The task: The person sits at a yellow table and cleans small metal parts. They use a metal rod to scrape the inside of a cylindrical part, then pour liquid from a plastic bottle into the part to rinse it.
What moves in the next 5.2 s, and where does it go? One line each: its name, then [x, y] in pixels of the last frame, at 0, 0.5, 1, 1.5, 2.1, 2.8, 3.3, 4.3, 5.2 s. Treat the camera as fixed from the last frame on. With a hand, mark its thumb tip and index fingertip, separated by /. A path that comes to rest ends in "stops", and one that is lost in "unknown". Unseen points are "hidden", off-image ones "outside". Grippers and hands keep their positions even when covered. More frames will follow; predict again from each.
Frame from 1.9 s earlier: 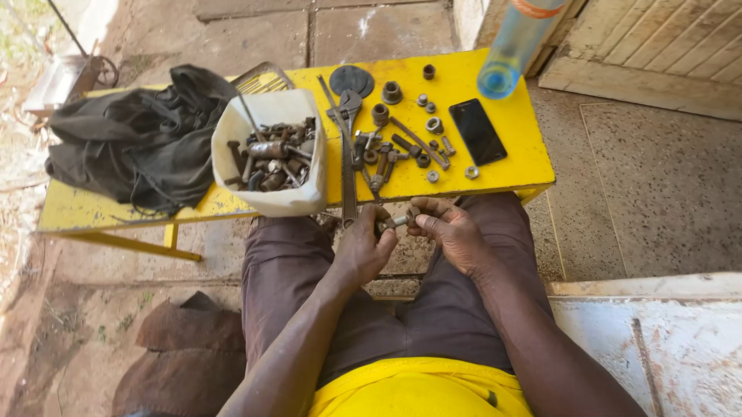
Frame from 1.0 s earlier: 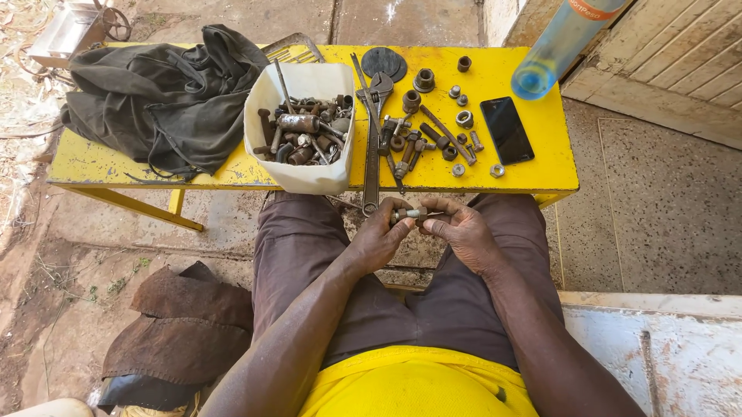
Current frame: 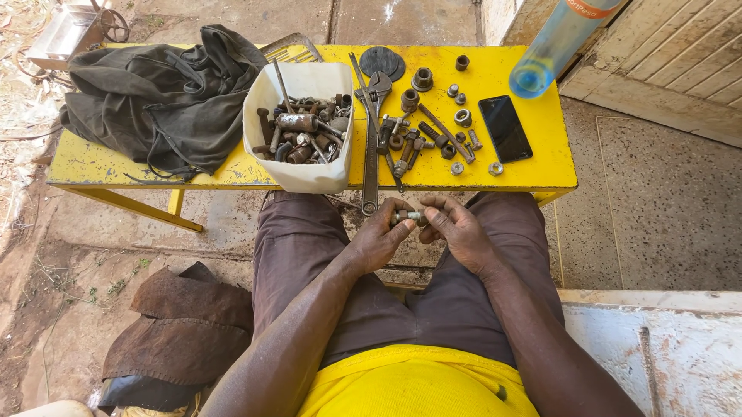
short silver bolt: [409, 215] [410, 217] [410, 217] [411, 223] [393, 226] stops
rusty cylindrical nut: [424, 215] hidden hidden hidden [407, 228] stops
left hand: [409, 217]/[410, 210] [409, 220]/[410, 213] [410, 217]/[410, 212] [401, 208]/[408, 223] [393, 200]/[397, 227] [399, 198]/[408, 223] [401, 203]/[401, 228] stops
right hand: [430, 210]/[423, 202] [428, 215]/[419, 214] [427, 213]/[416, 221] [425, 213]/[412, 230] [396, 238]/[402, 216] [388, 239]/[402, 218] [388, 238]/[390, 217] [398, 241]/[394, 218] [394, 239]/[396, 217]

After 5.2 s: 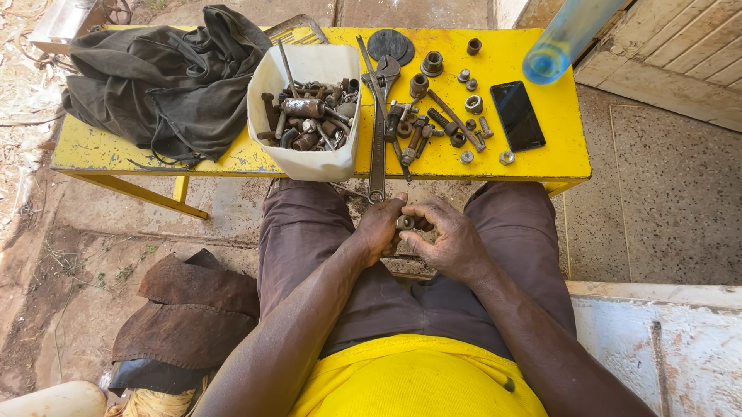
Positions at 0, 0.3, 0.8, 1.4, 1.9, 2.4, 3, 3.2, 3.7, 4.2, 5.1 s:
short silver bolt: [401, 222] [402, 223] [404, 222] [401, 223] [406, 225] [405, 224] [413, 212] [410, 217] [404, 219] [406, 224] [401, 221]
right hand: [401, 231]/[403, 208] [400, 230]/[406, 211] [403, 236]/[404, 210] [401, 234]/[401, 211] [396, 238]/[416, 218] [399, 236]/[411, 216] [429, 211]/[427, 201] [422, 216]/[425, 207] [397, 237]/[407, 207] [396, 239]/[410, 213] [403, 230]/[400, 204]

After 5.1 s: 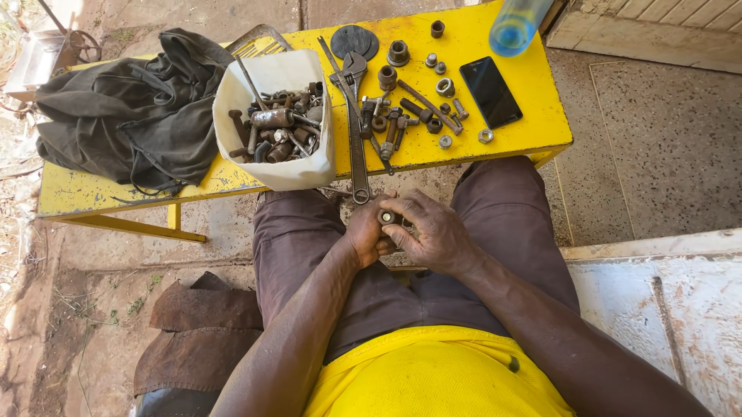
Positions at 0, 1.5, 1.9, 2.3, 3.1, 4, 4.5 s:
rusty cylindrical nut: [391, 218] [393, 220] [393, 221] [392, 221] [397, 215] [408, 205] [392, 216]
right hand: [386, 226]/[380, 201] [389, 229]/[385, 208] [384, 228]/[383, 205] [382, 230]/[381, 206] [386, 223]/[405, 217] [399, 215]/[401, 190] [391, 225]/[389, 203]

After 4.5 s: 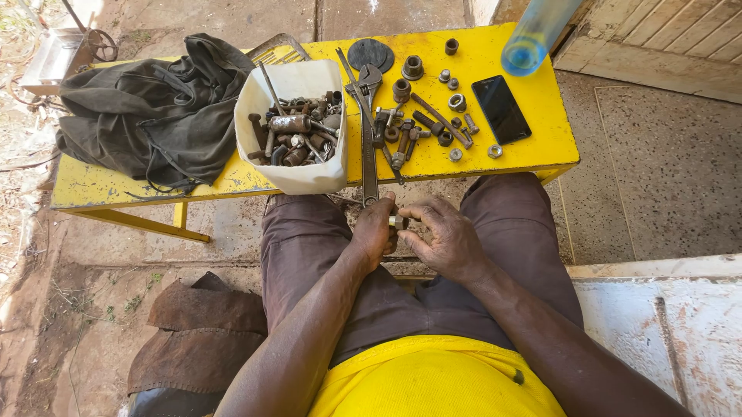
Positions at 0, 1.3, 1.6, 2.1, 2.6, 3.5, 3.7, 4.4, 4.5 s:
rusty cylindrical nut: [402, 222] [405, 226] [405, 226] [404, 228] [403, 230] [434, 205] [433, 201] [410, 209] [410, 209]
left hand: [392, 190]/[398, 215] [394, 193]/[401, 216] [392, 192]/[400, 215] [395, 197]/[395, 223] [399, 202]/[403, 223] [403, 197]/[403, 220] [410, 204]/[406, 219] [425, 210]/[416, 195] [421, 220]/[412, 195]
right hand: [401, 232]/[401, 210] [400, 235]/[400, 216] [400, 232]/[399, 214] [404, 233]/[392, 219] [403, 235]/[400, 222] [437, 215]/[427, 192] [435, 213]/[428, 188] [420, 203]/[416, 213] [420, 203]/[415, 215]

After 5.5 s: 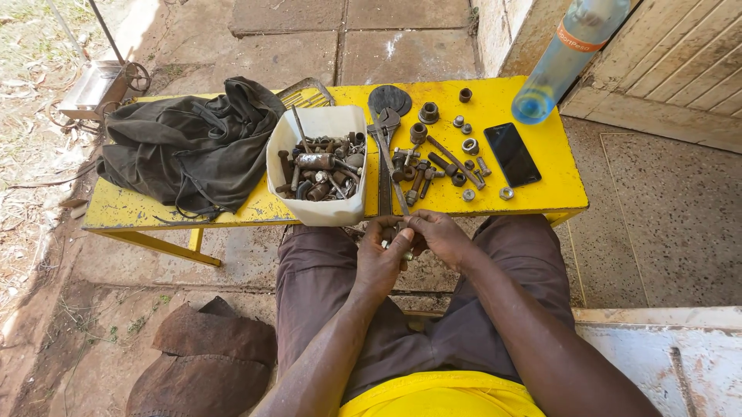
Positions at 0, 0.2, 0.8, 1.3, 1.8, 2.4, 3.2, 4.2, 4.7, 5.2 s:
short silver bolt: [397, 250] [393, 251] [396, 269] [392, 275] [394, 275] [397, 275] [399, 277] [403, 282] [408, 287] [410, 291]
rusty cylindrical nut: hidden hidden [407, 239] [406, 247] [405, 249] [408, 251] [409, 252] [419, 256] [424, 263] [427, 269]
long thin metal rod: [391, 167] [408, 189] [641, 254] [517, 272] [529, 294] [514, 308] [518, 316] [542, 261] [546, 283] [546, 305]
left hand: [406, 228]/[399, 221] [399, 230]/[395, 221] [398, 241]/[407, 239] [403, 251]/[408, 240] [408, 254]/[412, 244] [415, 259]/[410, 244] [415, 260]/[411, 246] [426, 266]/[426, 246] [429, 272]/[428, 254] [434, 281]/[431, 261]
right hand: [405, 218]/[403, 226] [433, 217]/[430, 223] outside/[701, 212] [457, 251]/[435, 242] [437, 252]/[430, 246] [428, 259]/[422, 244] [425, 258]/[423, 252] [442, 255]/[435, 253] [440, 263]/[437, 270] [446, 280]/[437, 281]

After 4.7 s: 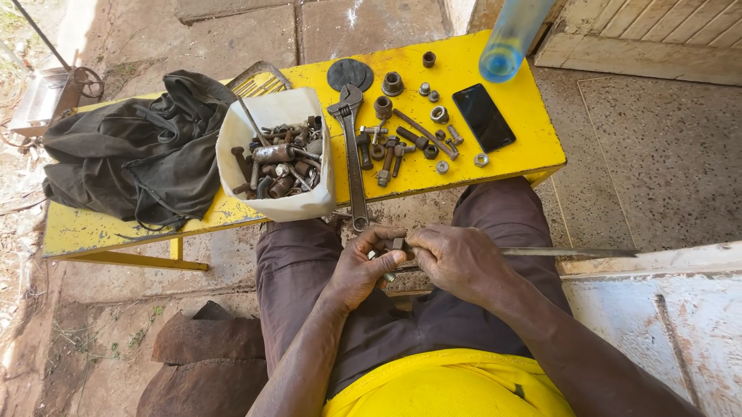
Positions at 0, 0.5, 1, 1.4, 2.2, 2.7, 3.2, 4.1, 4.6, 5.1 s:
long thin metal rod: [522, 251] [525, 274] [528, 295] [527, 288] [526, 274] [505, 304] [535, 279] [524, 277] [522, 255] [523, 254]
right hand: [413, 245]/[411, 251] [422, 261]/[414, 262] [427, 250]/[409, 255] [421, 247]/[409, 253] [424, 255]/[415, 266] [435, 250]/[422, 253] [441, 248]/[428, 238] [424, 258]/[413, 257] [427, 246]/[417, 243] [426, 249]/[417, 250]

